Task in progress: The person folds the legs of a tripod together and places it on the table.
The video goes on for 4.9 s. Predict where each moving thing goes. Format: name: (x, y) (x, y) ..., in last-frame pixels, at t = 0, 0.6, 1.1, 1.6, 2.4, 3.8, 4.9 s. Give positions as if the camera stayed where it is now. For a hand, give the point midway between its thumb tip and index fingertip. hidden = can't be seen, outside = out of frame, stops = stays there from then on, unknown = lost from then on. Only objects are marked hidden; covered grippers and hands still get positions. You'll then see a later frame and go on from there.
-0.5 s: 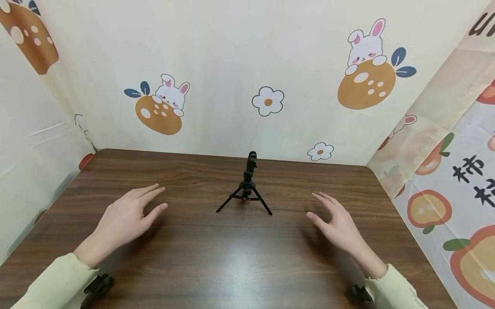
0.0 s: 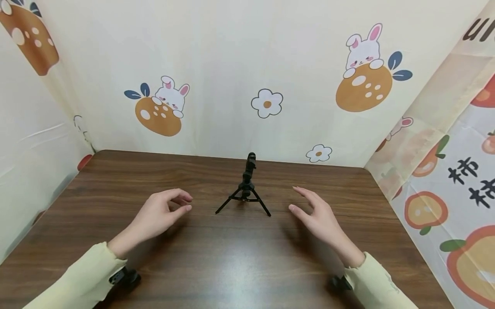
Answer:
left hand: (190, 205) (223, 198) (235, 196) (236, 197) (237, 198) (241, 197) (241, 198)
right hand: (293, 198) (270, 183) (255, 167) (246, 164) (245, 165) (247, 167) (250, 200)

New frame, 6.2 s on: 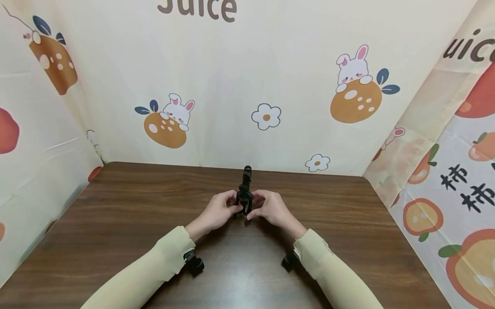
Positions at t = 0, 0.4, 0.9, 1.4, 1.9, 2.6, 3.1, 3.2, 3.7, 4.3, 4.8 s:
left hand: (242, 208) (241, 207) (242, 209) (239, 204) (233, 201) (240, 210) (240, 212) (240, 212) (240, 214) (238, 209) (235, 207)
right hand: (247, 209) (245, 207) (243, 210) (244, 210) (245, 209) (242, 219) (244, 221) (244, 222) (243, 211) stops

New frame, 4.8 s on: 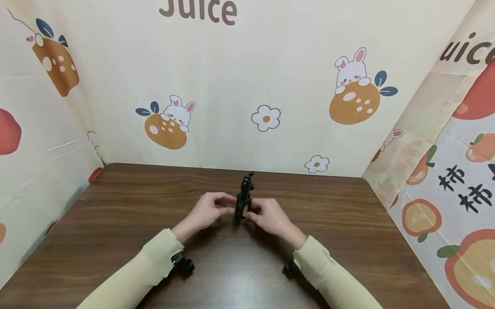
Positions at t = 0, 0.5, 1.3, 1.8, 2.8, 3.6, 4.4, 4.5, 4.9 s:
left hand: (235, 208) (238, 214) (238, 214) (237, 215) (237, 216) (239, 216) (237, 223) stops
right hand: (244, 214) (242, 219) (242, 223) (244, 221) (243, 217) (246, 210) (246, 184) (246, 184) (253, 184)

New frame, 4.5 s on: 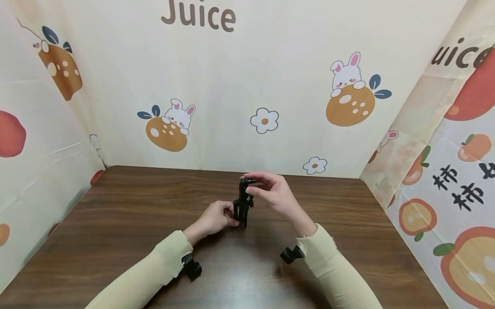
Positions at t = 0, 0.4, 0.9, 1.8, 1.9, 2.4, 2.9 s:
left hand: (236, 224) (234, 224) (225, 217) (218, 200) (218, 197) (220, 197) (221, 202)
right hand: (245, 184) (252, 184) (265, 184) (271, 199) (271, 199) (272, 202) (271, 205)

